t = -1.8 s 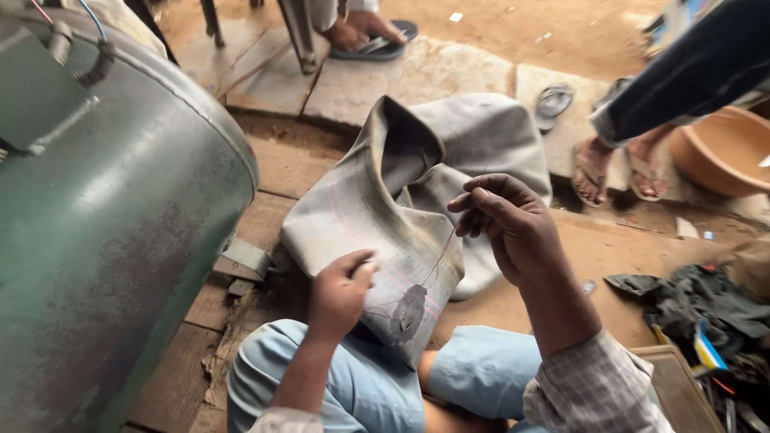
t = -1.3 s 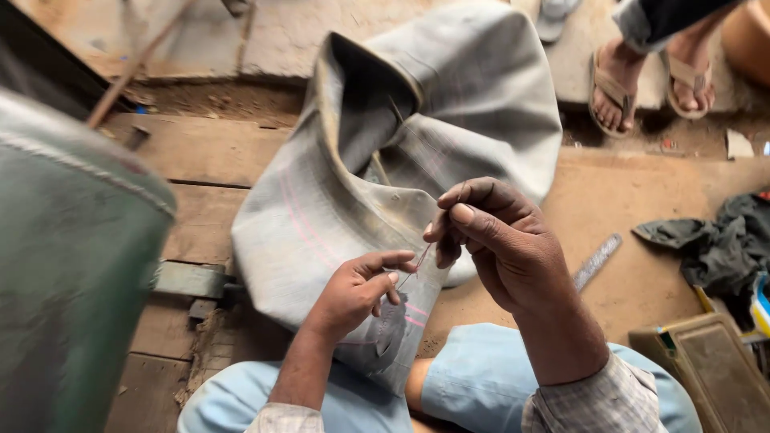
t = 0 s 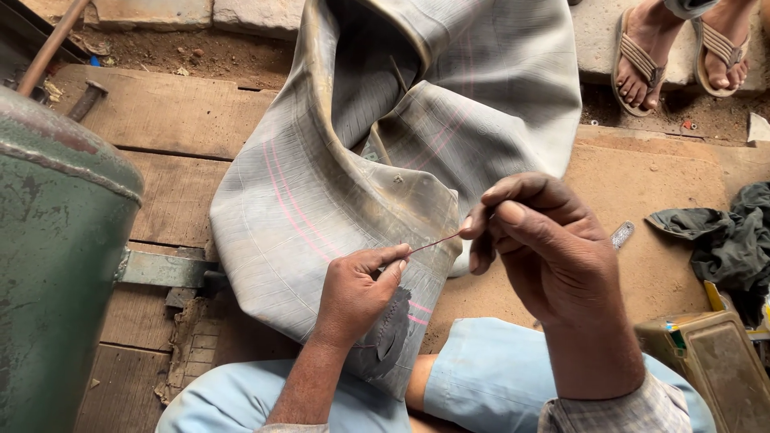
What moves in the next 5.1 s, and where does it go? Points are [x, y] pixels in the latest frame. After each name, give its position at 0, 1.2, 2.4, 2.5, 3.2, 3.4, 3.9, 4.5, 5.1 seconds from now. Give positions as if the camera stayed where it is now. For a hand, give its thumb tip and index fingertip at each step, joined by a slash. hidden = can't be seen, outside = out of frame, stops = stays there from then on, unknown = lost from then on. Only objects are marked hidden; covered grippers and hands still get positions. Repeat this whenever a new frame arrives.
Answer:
needle with red thread: [440, 241] [466, 248] [483, 229] [486, 228] [492, 219] [545, 188] [390, 256] [383, 338] [381, 354]
left hand: [404, 263]/[409, 248] [427, 292]/[431, 272] [408, 277]/[413, 277] [403, 276]/[408, 276] [363, 289]/[363, 282] [292, 245]/[284, 237] [233, 300]/[170, 281] [341, 327]/[356, 322] [344, 325]/[361, 321]
right hand: [519, 208]/[495, 197] [556, 207]/[529, 198] [576, 186]/[553, 182] [581, 185]/[562, 181] [614, 177]/[606, 164] [674, 165]/[666, 153] [419, 255]/[414, 247] [394, 341]/[395, 336] [385, 363]/[387, 363]

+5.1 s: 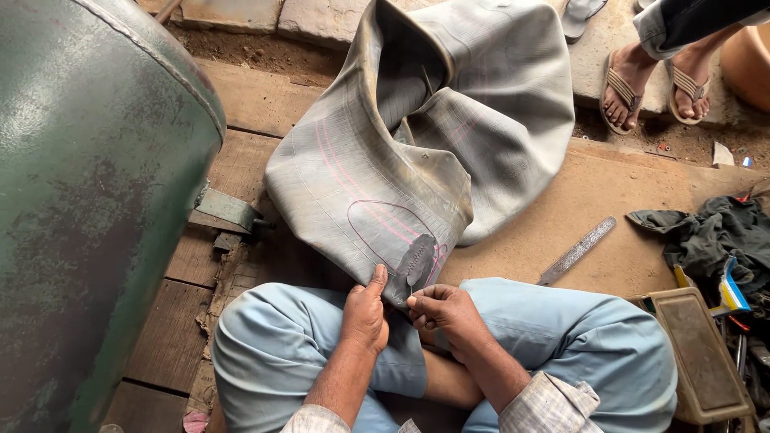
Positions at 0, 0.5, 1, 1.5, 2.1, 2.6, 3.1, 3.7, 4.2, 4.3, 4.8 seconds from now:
left hand: [378, 264]/[389, 268] [387, 265]/[397, 266] [398, 278]/[401, 274] [398, 278]/[401, 275] [387, 282]/[370, 281] [407, 276]/[402, 274] [407, 282]/[406, 280] [384, 270]/[372, 269] [405, 278]/[405, 271] [405, 276]/[407, 275] [394, 269]/[403, 270]
right hand: [410, 299]/[411, 303] [409, 293]/[411, 294] [407, 296]/[408, 295] [409, 296]/[410, 292] [408, 292]/[409, 288] [408, 288]/[407, 286] [409, 285]/[408, 285] [411, 292]/[414, 297] [414, 292]/[417, 297] [414, 290]/[417, 294] [424, 295]/[420, 290]

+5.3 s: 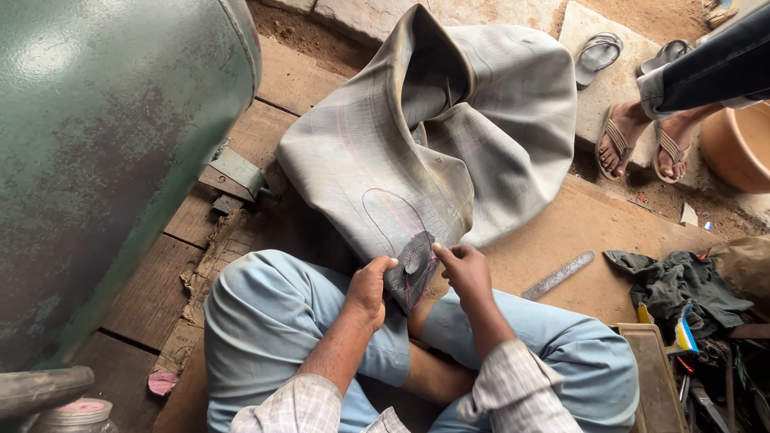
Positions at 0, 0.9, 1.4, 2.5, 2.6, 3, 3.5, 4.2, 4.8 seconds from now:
needle with red thread: [428, 247] [407, 239] [410, 267] [413, 249] [419, 243] [423, 241] [507, 237] [568, 257] [551, 259]
left hand: [393, 260]/[400, 260] [344, 243]/[381, 234] [389, 258]/[396, 261] [398, 261]/[401, 265] [391, 257]/[375, 259] [400, 261]/[365, 210] [390, 263]/[359, 213] [395, 260]/[383, 224] [373, 249]/[373, 226]
right hand: [435, 247]/[442, 255] [412, 222]/[418, 221] [412, 257]/[416, 258] [428, 223]/[425, 228] [430, 224]/[426, 229] [432, 237]/[425, 238] [569, 212]/[564, 209] [662, 244]/[657, 244] [611, 246]/[610, 236]

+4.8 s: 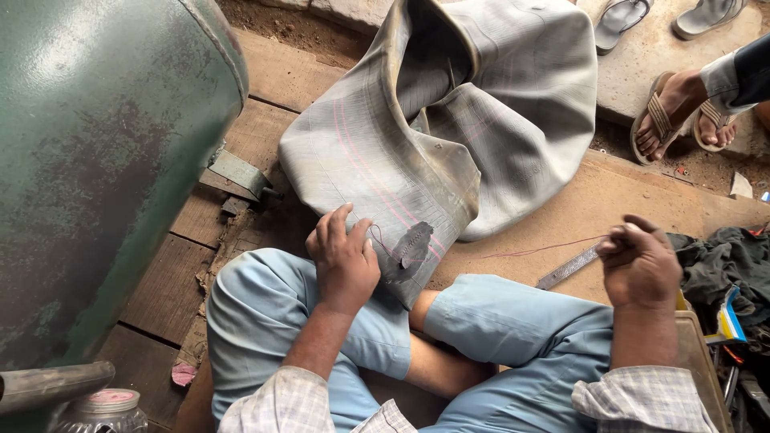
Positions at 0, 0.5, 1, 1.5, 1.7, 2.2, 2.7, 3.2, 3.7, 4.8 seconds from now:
needle with red thread: [565, 244] [547, 246] [494, 255] [412, 249] [401, 252] [386, 255] [387, 233] [391, 232] [415, 251] [430, 249]
left hand: [370, 245]/[369, 222] [379, 230]/[375, 230] [373, 228]/[378, 232] [369, 225]/[374, 227] [374, 228]/[376, 231] [374, 231]/[379, 230] [395, 251]/[385, 243] [391, 251]/[384, 251] [388, 247]/[382, 247] [393, 251]/[388, 253]
right hand: [632, 227]/[631, 216] [590, 227]/[585, 220] [521, 239]/[515, 228] [420, 259]/[419, 252] [405, 259]/[404, 251] [391, 263]/[391, 258] [384, 241]/[385, 235] [393, 235]/[394, 228] [412, 266]/[417, 253] [434, 272]/[440, 267]

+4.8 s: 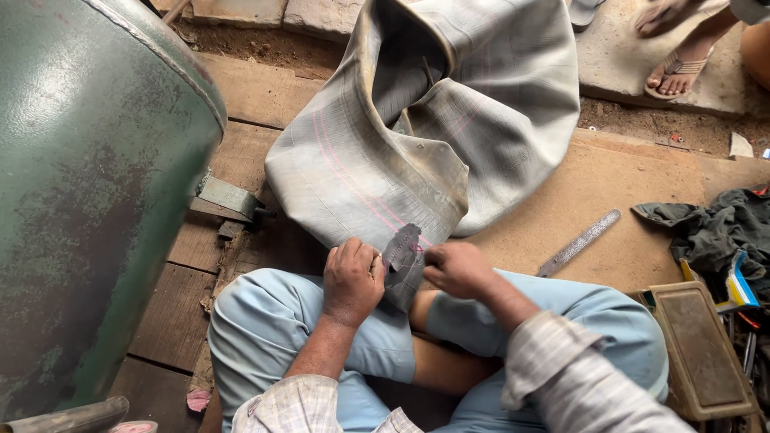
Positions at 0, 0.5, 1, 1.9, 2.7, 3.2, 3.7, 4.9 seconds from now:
grey rubber inner tube: [417, 137] [411, 141] [414, 140] [401, 142] stops
needle with red thread: [420, 249] [467, 271] [474, 271] [486, 273] [472, 244] [460, 221] [434, 247] hidden
left hand: [381, 257]/[375, 260] [373, 264]/[371, 257] [373, 252]/[377, 250] [371, 251]/[379, 250] [374, 252]/[386, 253] [375, 252]/[389, 251] [388, 275]/[389, 273] [392, 272]/[396, 265]
right hand: [426, 272]/[432, 266] [480, 268]/[488, 270] [488, 270]/[490, 272] [503, 282]/[506, 263] [400, 264]/[399, 258] [468, 216]/[466, 209] [447, 245]/[440, 239] [415, 266]/[407, 262]

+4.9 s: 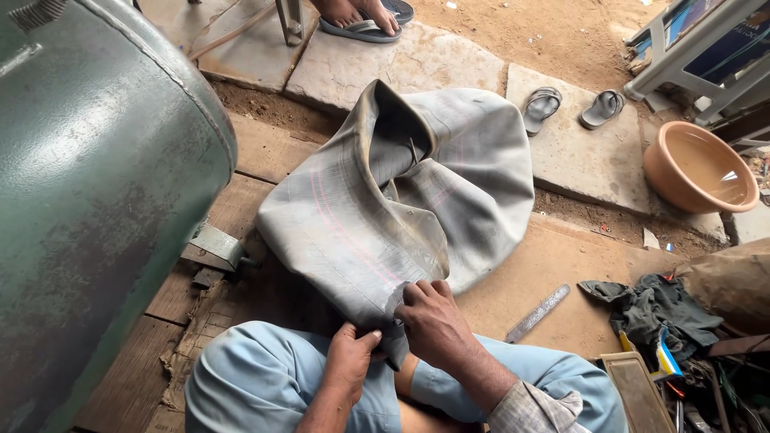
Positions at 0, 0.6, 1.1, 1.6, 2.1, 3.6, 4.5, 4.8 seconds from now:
needle with red thread: hidden [398, 315] hidden hidden hidden [388, 328] stops
left hand: [379, 330]/[381, 323] [380, 327]/[379, 326] [382, 328]/[383, 320] [367, 332]/[365, 326] [366, 345]/[365, 345] [372, 323]/[372, 326] [371, 328]/[366, 346] [367, 326]/[366, 345]
right hand: [407, 325]/[400, 320] [409, 324]/[406, 317] [408, 322]/[402, 317] [396, 326]/[399, 326] [390, 334]/[394, 333] [395, 329]/[389, 329] [394, 333]/[387, 334] [389, 330]/[386, 328]

